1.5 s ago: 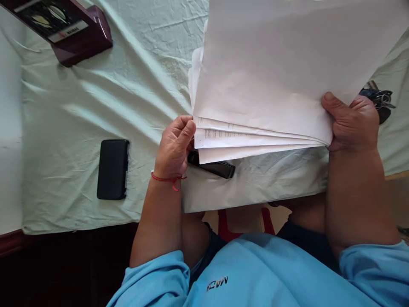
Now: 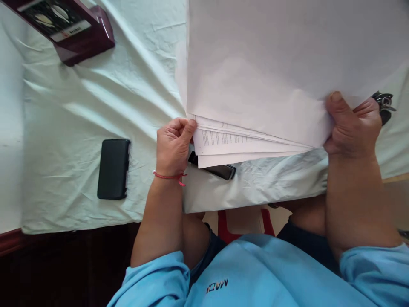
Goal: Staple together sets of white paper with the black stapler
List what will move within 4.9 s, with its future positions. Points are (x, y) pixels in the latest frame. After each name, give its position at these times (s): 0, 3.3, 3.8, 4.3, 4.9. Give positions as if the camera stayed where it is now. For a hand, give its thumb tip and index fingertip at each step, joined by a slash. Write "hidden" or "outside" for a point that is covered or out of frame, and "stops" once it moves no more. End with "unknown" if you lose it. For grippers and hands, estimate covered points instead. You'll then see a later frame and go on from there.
stack of white paper: (272, 72) (254, 91) (258, 82) (262, 70) (261, 75)
left hand: (197, 117)/(191, 129) (206, 129)/(196, 116) (201, 121)/(201, 118) (216, 127)/(211, 140) (221, 141)/(203, 148)

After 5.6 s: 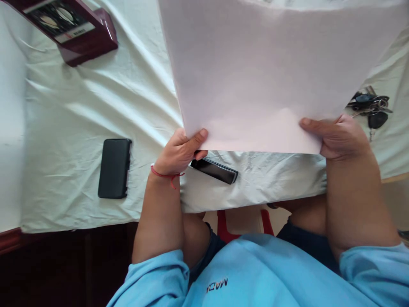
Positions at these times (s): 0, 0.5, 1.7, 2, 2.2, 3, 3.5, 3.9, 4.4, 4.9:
stack of white paper: (263, 78) (260, 76) (286, 77) (285, 89) (280, 98) (278, 96) (278, 97) (278, 91) (289, 84) (289, 81)
black stapler: (214, 170) (214, 170) (198, 147) (182, 138) (181, 138) (190, 139) (193, 141) (195, 137) stops
left hand: (213, 129)/(207, 141) (207, 128)/(204, 136) (196, 152)/(203, 142) (184, 146)/(188, 135) (185, 146)/(186, 133) (198, 143)/(197, 137) (200, 144)/(199, 137) (186, 138)/(176, 117) (132, 162)/(101, 152) (133, 166)/(107, 156)
right hand: (303, 121)/(303, 107) (297, 125)/(298, 110) (306, 115)/(311, 107) (307, 121)/(310, 110) (302, 126)/(305, 114) (300, 125)/(301, 117) (300, 124)/(303, 116) (300, 121)/(302, 112) (307, 116)/(310, 113) (307, 116)/(311, 108)

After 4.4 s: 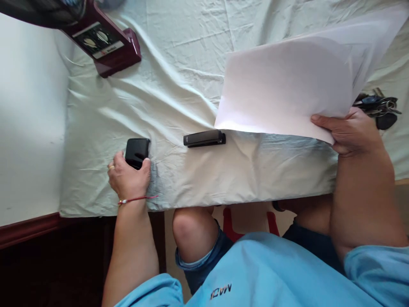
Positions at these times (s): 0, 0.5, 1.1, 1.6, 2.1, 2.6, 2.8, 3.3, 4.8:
stack of white paper: (294, 87) (293, 85) (296, 82) (295, 84) (276, 96) (277, 95) (280, 90) (284, 88) (283, 94)
black stapler: (204, 138) (204, 138) (205, 139) (236, 174) stops
left hand: (149, 159)/(124, 150) (149, 163)/(128, 154) (202, 150)/(202, 126) (242, 180)/(243, 168) (226, 125)/(220, 127) (223, 126)/(214, 133) (223, 125)/(211, 135) (225, 128)/(215, 131) (208, 118)/(208, 133)
right hand: (311, 117)/(315, 114) (311, 117)/(315, 110) (314, 115)/(318, 107) (312, 117)/(315, 107) (307, 121)/(307, 115) (312, 109)/(311, 106) (318, 107)/(318, 100) (318, 106)/(320, 100) (315, 109)/(319, 98)

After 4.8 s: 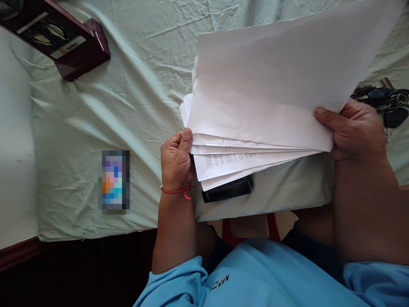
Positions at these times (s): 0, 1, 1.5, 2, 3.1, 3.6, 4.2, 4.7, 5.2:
stack of white paper: (276, 94) (265, 79) (269, 165) hidden (255, 108) (257, 102) (266, 99) (281, 75) (278, 76)
left hand: (191, 127)/(193, 142) (194, 129)/(181, 127) (189, 130)/(189, 127) unknown
right hand: (316, 109)/(319, 96) (316, 125)/(322, 106) (309, 136)/(309, 126) unknown

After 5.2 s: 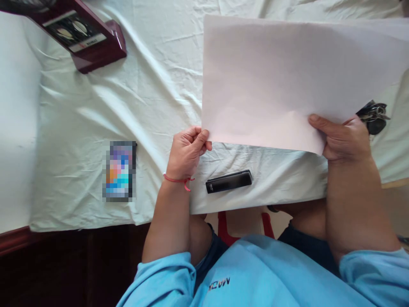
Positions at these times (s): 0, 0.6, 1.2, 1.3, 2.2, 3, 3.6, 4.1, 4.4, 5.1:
stack of white paper: (281, 84) (282, 87) (289, 83) (288, 82) (277, 110) (281, 104) (281, 105) (286, 96) (280, 100) (271, 104)
black stapler: (229, 181) (229, 181) (232, 178) (228, 172) (194, 142) (198, 145) (201, 147) (228, 175) stops
left hand: (217, 128)/(207, 140) (216, 132)/(209, 135) (225, 187)/(234, 180) (220, 175)/(231, 171) (190, 149)/(198, 139) (196, 150)/(204, 141) (208, 146)/(207, 142) (228, 157)/(225, 161) (204, 127)/(201, 131) (219, 136)/(209, 150)
right hand: (311, 117)/(319, 111) (310, 117)/(319, 106) (312, 117)/(321, 106) (313, 116)/(322, 107) (302, 126)/(304, 118) (306, 123)/(310, 114) (306, 122)/(309, 113) (314, 114)/(317, 108) (311, 117)/(313, 108) (310, 115)/(313, 108)

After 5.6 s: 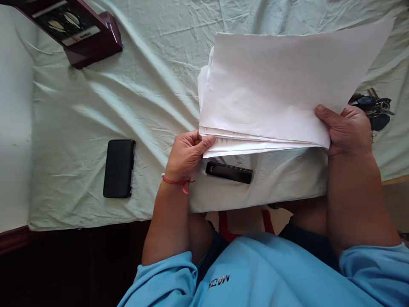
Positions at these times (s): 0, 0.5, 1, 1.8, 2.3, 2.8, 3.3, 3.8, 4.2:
stack of white paper: (278, 92) (274, 94) (275, 94) (277, 77) (272, 97) (268, 98) (273, 69) (268, 96) (271, 81)
left hand: (222, 136)/(208, 148) (201, 119)/(198, 132) (202, 119)/(197, 137) (206, 118)/(194, 120) (200, 118)/(189, 118) (181, 117)/(177, 116) (208, 114)/(206, 116) (214, 125)/(201, 115) (209, 117)/(210, 120)
right hand: (317, 107)/(317, 101) (312, 108)/(314, 103) (313, 109)/(314, 103) (329, 109)/(330, 99) unknown

